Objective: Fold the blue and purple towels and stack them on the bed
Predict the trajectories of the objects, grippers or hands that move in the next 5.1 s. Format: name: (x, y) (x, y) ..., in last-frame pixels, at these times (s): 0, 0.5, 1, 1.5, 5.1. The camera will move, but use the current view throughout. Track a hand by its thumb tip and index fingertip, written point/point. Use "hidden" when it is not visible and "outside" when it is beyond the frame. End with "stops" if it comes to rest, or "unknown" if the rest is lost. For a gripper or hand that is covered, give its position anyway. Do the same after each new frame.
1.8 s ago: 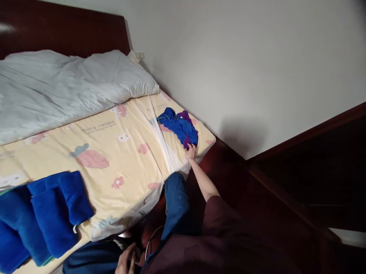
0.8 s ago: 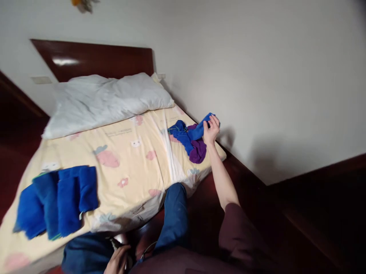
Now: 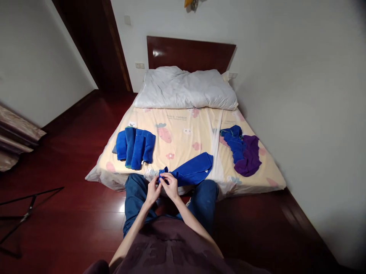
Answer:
long blue towel: (189, 170) (185, 173) (183, 175) (181, 175) (165, 166)
left hand: (162, 181)/(162, 177) (154, 188)/(157, 187) (144, 182)/(146, 177) (146, 181)/(149, 181) (115, 154)/(116, 150)
right hand: (160, 178)/(160, 176) (168, 187)/(165, 185) (164, 185)/(161, 182) (162, 187)/(163, 180) (240, 155)/(235, 154)

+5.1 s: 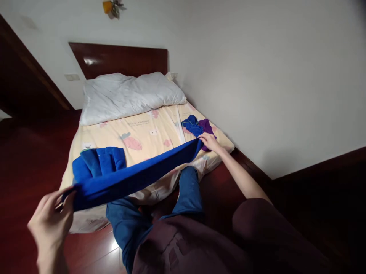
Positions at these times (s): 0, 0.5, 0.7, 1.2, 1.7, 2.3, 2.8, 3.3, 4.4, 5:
long blue towel: (143, 173) (158, 151) (162, 150) (166, 172) (169, 144) (161, 140) (164, 153) stops
left hand: (79, 186)/(77, 182) (90, 150)/(88, 147) (94, 155)/(91, 154) (93, 174)/(93, 175) (116, 140)/(112, 144) (125, 163)/(128, 164) (133, 180)/(134, 181) (133, 166)/(134, 165) (145, 164)/(142, 153) (145, 162)/(142, 155)
right hand: (200, 138)/(197, 139) (219, 126)/(217, 126) (223, 130)/(221, 131) (232, 140)/(232, 141) (212, 122)/(211, 122) (201, 136)/(200, 137) (203, 152)/(202, 153) (203, 150)/(200, 148) (187, 134)/(187, 134) (185, 131)/(183, 130)

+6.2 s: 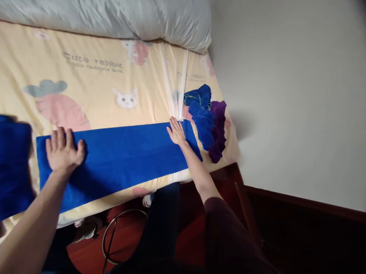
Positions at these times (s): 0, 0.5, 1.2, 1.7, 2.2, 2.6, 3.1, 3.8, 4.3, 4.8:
long blue towel: (129, 157) (131, 157) (131, 154) (130, 157) (132, 159) (132, 158) (126, 157) (136, 154) (134, 162) (137, 162)
left hand: (85, 142)/(69, 128) (72, 140)/(54, 127) (137, 163)/(134, 147) (110, 172)/(101, 157) (75, 191)/(54, 174) (78, 183)/(63, 167) (83, 152)/(71, 138) (72, 149)/(55, 139) (73, 212)/(59, 195) (102, 245)/(107, 233)
right hand: (169, 127)/(170, 118) (183, 123)/(186, 116) (134, 158)/(130, 146) (153, 156)/(154, 145) (196, 153)/(199, 144) (187, 151)/(190, 140) (145, 140)/(146, 128) (185, 124)/(189, 118) (191, 163)/(195, 154) (166, 197)/(163, 187)

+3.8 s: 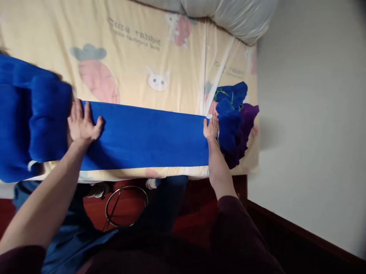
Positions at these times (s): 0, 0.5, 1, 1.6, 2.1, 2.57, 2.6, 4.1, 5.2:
long blue towel: (153, 137) (152, 143) (155, 145) (155, 145) (156, 142) (156, 139) (157, 139) (157, 139) (161, 139)
left hand: (101, 117)/(88, 103) (94, 172)/(85, 155) (110, 205)/(116, 197) (112, 208)/(118, 199) (136, 165)/(141, 161) (158, 116)/(161, 111) (159, 116)/(161, 110) (160, 106)/(163, 104) (167, 101)/(171, 102)
right hand: (207, 119)/(212, 114) (203, 159)/(209, 151) (174, 183)/(172, 174) (150, 178)/(155, 164) (152, 175)/(157, 161) (152, 175)/(157, 162) (152, 175)/(157, 162) (155, 179)/(157, 167) (171, 163)/(169, 164)

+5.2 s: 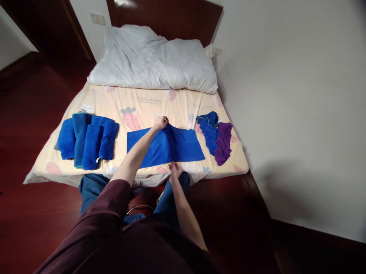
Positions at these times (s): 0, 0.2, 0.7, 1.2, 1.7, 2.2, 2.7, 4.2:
long blue towel: (166, 145) (166, 145) (167, 144) (167, 131) (160, 119) (131, 127) (122, 134) (138, 150)
left hand: (167, 122)/(169, 123) (167, 123)/(169, 123) (166, 121)/(167, 121) (157, 95)/(154, 93) (111, 70)/(107, 72) (54, 83)/(52, 83) (41, 85)/(41, 84) (82, 124)/(82, 120)
right hand: (174, 159)/(173, 162) (175, 156)/(176, 159) (178, 159)/(180, 159) (200, 138)/(200, 137) (213, 102)/(213, 99) (181, 111)/(182, 108) (164, 124)/(170, 121) (187, 146)/(191, 138)

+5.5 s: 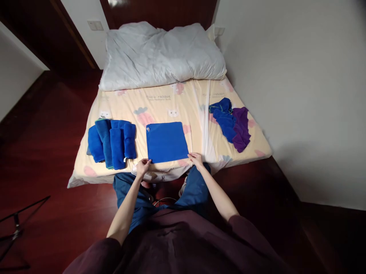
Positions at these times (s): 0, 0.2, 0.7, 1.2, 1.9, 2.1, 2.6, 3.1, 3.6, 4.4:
left hand: (151, 161)/(149, 162) (149, 161)/(148, 162) (147, 150)/(147, 151) (150, 127)/(151, 127) (147, 125)/(147, 125) (145, 125)/(144, 124) (149, 147)/(148, 147) (147, 151)/(146, 152) (147, 162)/(147, 159) (153, 162)/(154, 152)
right hand: (185, 155)/(189, 155) (187, 156)/(189, 155) (187, 158)/(188, 156) (188, 156)/(189, 157) (188, 156)/(189, 157) (188, 156)/(189, 157) (189, 156)/(189, 157) (188, 157)/(189, 157) (188, 157)/(189, 157) (176, 123)/(175, 123)

